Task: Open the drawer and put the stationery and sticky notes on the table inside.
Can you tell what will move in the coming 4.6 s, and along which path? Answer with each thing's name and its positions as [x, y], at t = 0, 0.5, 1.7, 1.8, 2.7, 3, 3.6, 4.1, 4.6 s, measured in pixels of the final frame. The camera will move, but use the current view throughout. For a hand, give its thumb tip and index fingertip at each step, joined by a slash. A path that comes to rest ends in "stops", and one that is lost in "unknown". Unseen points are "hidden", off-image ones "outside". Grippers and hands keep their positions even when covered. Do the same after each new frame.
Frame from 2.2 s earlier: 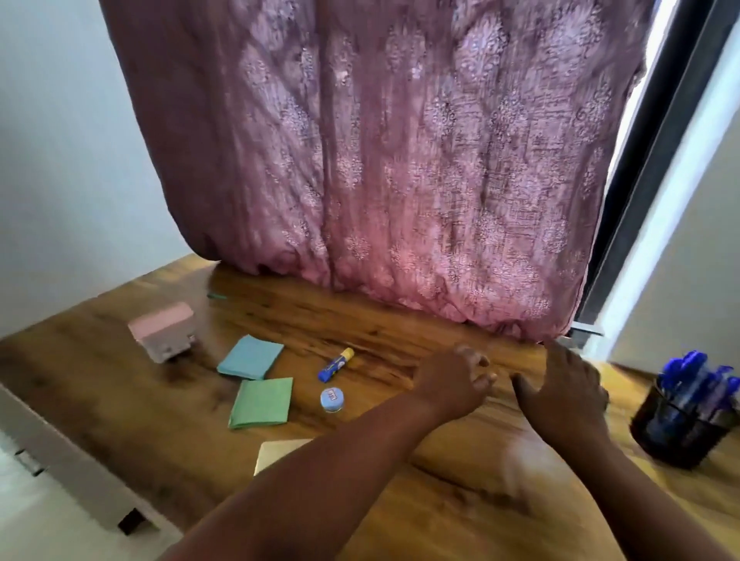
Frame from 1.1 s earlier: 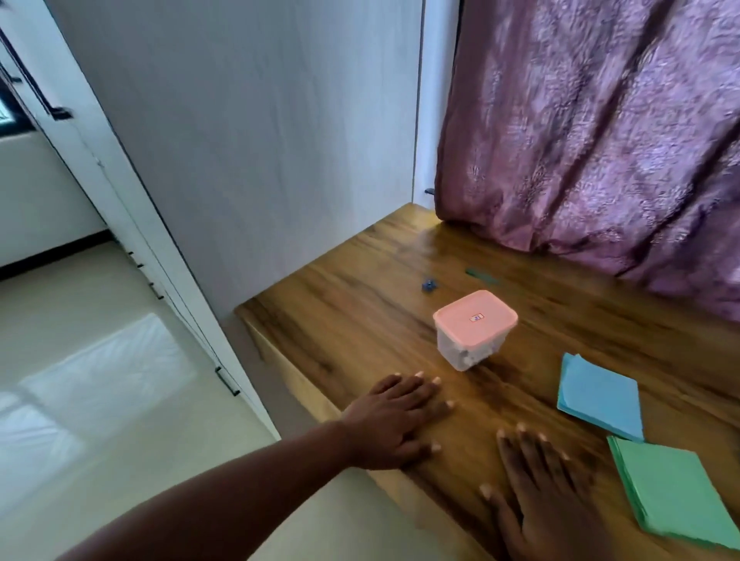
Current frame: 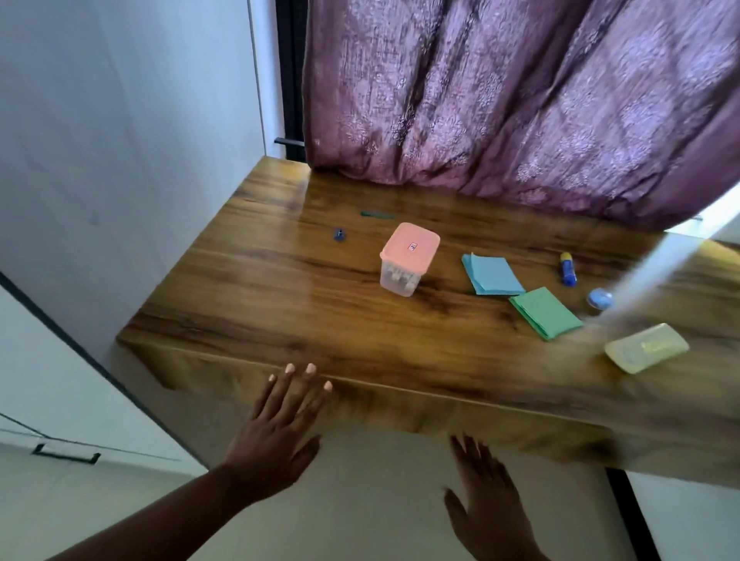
wooden desk drawer: [376, 409] [383, 408] [395, 513] [392, 533] [377, 554] stops
clear box with pink lid: [408, 257] [408, 257] [408, 257] [408, 257] [408, 257] [408, 257] [417, 268] [312, 429] [209, 478]
pale yellow pencil case: [646, 348] [646, 348] [646, 348] [646, 348] [646, 348] [646, 348] [662, 356] [577, 488] [543, 530]
left hand: [324, 441]/[326, 382] [225, 383]/[280, 393] [353, 527]/[333, 452] [351, 551]/[331, 473] outside/[384, 484] [491, 329]/[453, 258] [439, 292]/[413, 247] [331, 475]/[277, 380] [229, 500]/[171, 452]
right hand: [443, 484]/[457, 424] [502, 439]/[472, 429] outside/[495, 501] outside/[498, 520] outside [635, 388]/[643, 361] [628, 376]/[632, 358] [567, 544]/[562, 482] outside/[536, 492]

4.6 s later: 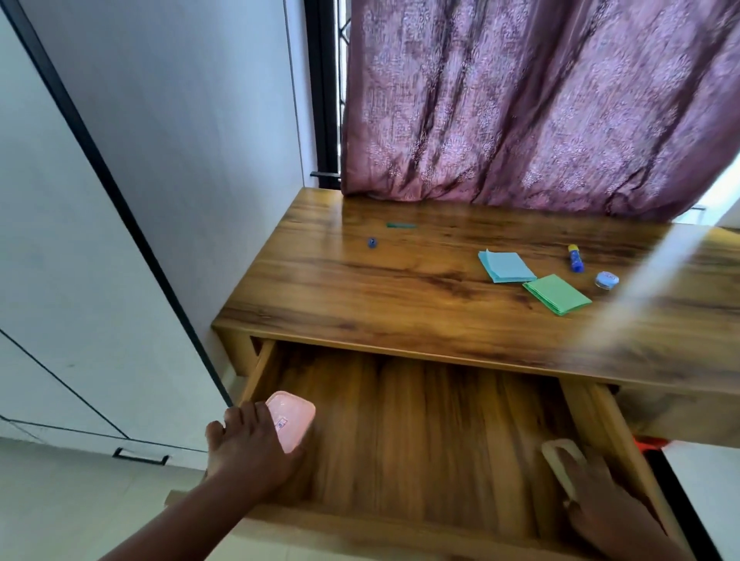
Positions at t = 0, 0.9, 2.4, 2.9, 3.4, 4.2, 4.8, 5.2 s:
clear box with pink lid: [289, 422] [276, 433] stops
pale yellow pencil case: [567, 465] [585, 478] stops
blue sticky note pad: [506, 267] [506, 267] [390, 397] [339, 466] hidden hidden [325, 459] [325, 459]
green sticky note pad: [557, 294] [557, 294] [436, 423] [376, 474] hidden hidden [394, 481] [394, 481]
small blue sharpener: [372, 243] [372, 243] [372, 243] [372, 243] [372, 243] hidden hidden [441, 477]
thin teal pen: [401, 226] [401, 226] [401, 226] [401, 226] [401, 226] [393, 229] [433, 329] [475, 505]
left hand: [307, 435]/[260, 403] [428, 340]/[404, 296] [365, 428]/[392, 409] [338, 487]/[315, 474] [377, 368]/[377, 365] [375, 247]/[376, 231] [398, 344]/[406, 330] [436, 489]/[442, 476]
right hand: [555, 492]/[557, 433] [559, 362]/[570, 342] [468, 466]/[432, 430] [379, 515]/[365, 496] [382, 389]/[377, 385] [395, 233]/[393, 225] [438, 331]/[440, 329] [473, 485]/[477, 489]

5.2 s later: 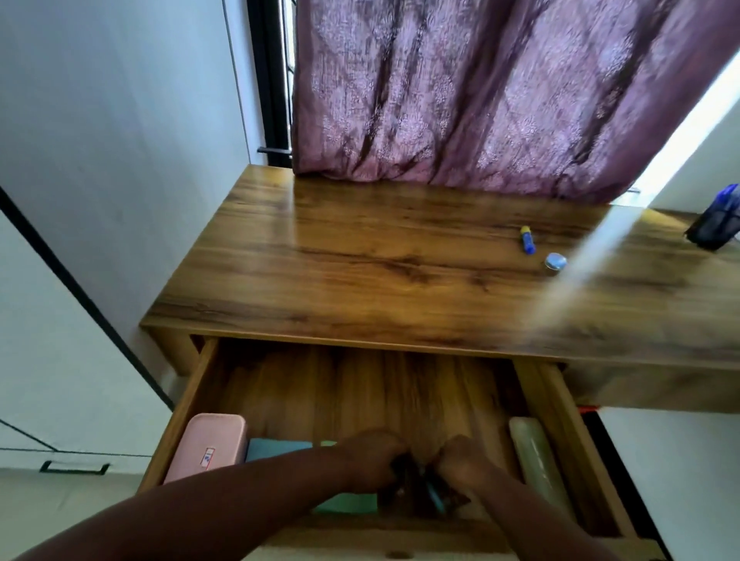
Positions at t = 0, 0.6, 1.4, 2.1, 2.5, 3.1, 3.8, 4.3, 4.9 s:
wooden desk drawer: [387, 515] [387, 515] [387, 515] [387, 515] [387, 515] [387, 515] [416, 440] [405, 401] [401, 376]
blue glue stick with yellow cap: [527, 241] [527, 241] [529, 250] [465, 420] [452, 465] [481, 469] [481, 469] hidden hidden
small round blue tin: [555, 263] [555, 263] [537, 327] [513, 411] [494, 482] [506, 485] hidden hidden hidden
left hand: [397, 481]/[403, 465] [543, 273]/[533, 261] [526, 259]/[521, 261] [477, 423]/[476, 400] [462, 469]/[460, 429] [409, 517]/[398, 455] [408, 401]/[372, 334] [404, 381]/[385, 315] [400, 351]/[379, 318]
right hand: [433, 471]/[437, 476] [560, 283]/[556, 274] [553, 270]/[547, 259] [496, 415]/[495, 394] [481, 503]/[478, 464] [504, 485]/[486, 433] [453, 425]/[471, 349] [444, 381]/[456, 336] [440, 357]/[461, 335]

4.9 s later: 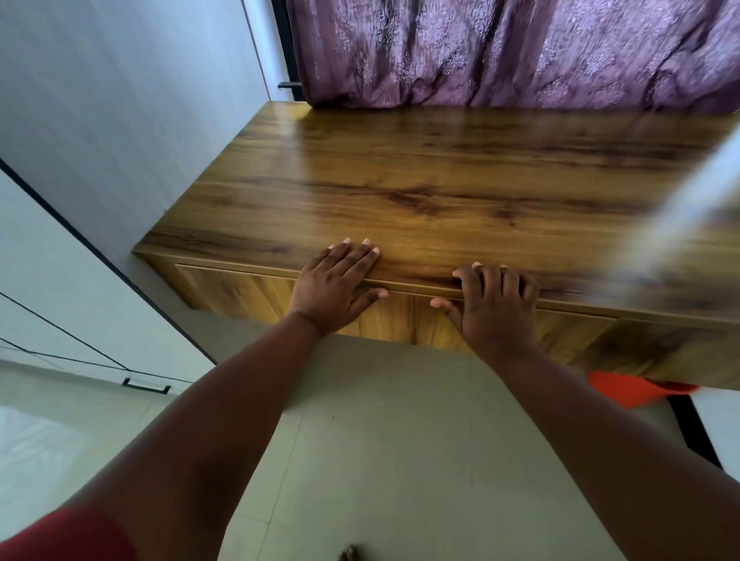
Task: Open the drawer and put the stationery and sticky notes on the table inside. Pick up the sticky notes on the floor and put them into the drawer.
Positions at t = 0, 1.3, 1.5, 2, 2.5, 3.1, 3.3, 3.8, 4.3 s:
wooden desk drawer: [387, 318] [414, 306] stops
left hand: [384, 288]/[371, 253] outside/[555, 509] outside outside unknown
right hand: [436, 298]/[468, 275] outside outside unknown

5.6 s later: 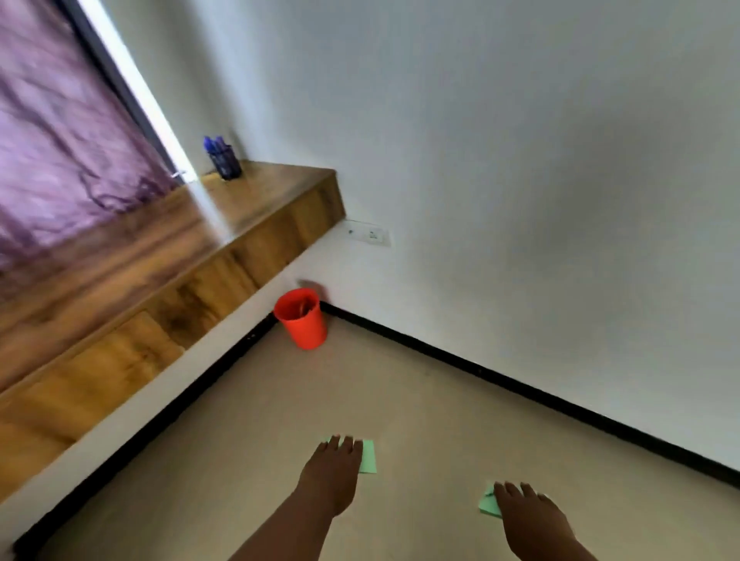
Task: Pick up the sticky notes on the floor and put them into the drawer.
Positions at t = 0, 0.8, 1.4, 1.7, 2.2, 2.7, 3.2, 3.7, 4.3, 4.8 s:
wooden desk drawer: [64, 399] [64, 399] [64, 399] [64, 399] [64, 399] [64, 399] [32, 468] [41, 467] [34, 486] [46, 517]
green sticky note pad: [358, 456] outside outside outside stops
green sticky note pad: [494, 503] outside outside outside outside outside stops
left hand: [343, 463]/[354, 428] outside outside outside outside outside outside outside outside outside
right hand: [506, 504]/[488, 473] outside outside outside outside [32, 388]/[46, 363] [88, 414]/[82, 409] [104, 425]/[95, 422] [45, 452]/[22, 411] outside/[23, 448]

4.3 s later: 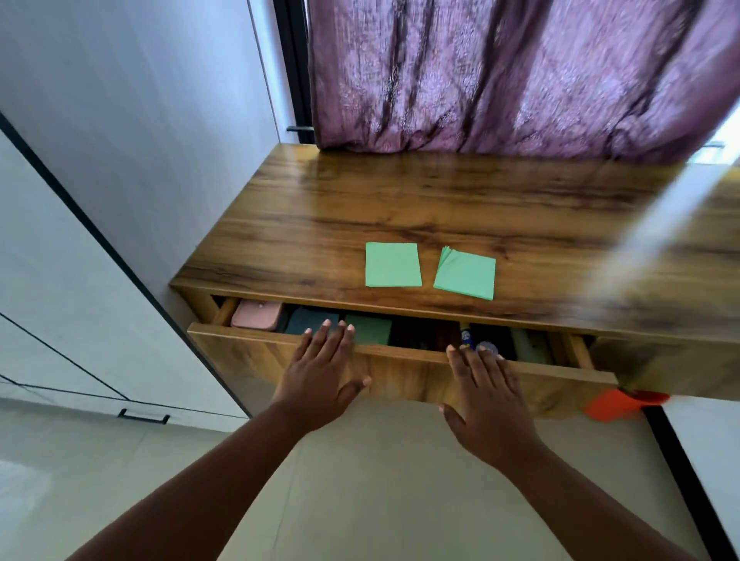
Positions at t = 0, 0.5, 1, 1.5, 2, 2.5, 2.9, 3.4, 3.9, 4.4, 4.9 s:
wooden desk drawer: [393, 372] [389, 419] [387, 459] [387, 459] [387, 459] [387, 459] [387, 459] [387, 459] [387, 459] [386, 425] [388, 393]
green sticky note pad: [393, 265] [393, 265] [393, 263] [384, 310] [341, 352] [346, 353] stops
green sticky note pad: [465, 273] [465, 273] [466, 270] [462, 302] [430, 361] [431, 356] [437, 364] stops
left hand: [367, 375]/[345, 333] [361, 386]/[340, 398] [408, 313]/[397, 263] [377, 348]/[380, 321] [344, 372]/[361, 342] [386, 380]/[366, 338] [397, 388]/[377, 342] [380, 432]/[362, 359] [349, 478]/[340, 398] [370, 427]/[334, 353] [380, 382]/[335, 310]
right hand: [445, 408]/[458, 352] [442, 417]/[451, 410] [434, 319]/[459, 268] [464, 344]/[459, 311] [446, 402]/[430, 372] [417, 397]/[425, 355] [429, 397]/[437, 357] [439, 423]/[452, 376] [423, 501]/[438, 427] [426, 436]/[444, 380] [419, 385]/[441, 336]

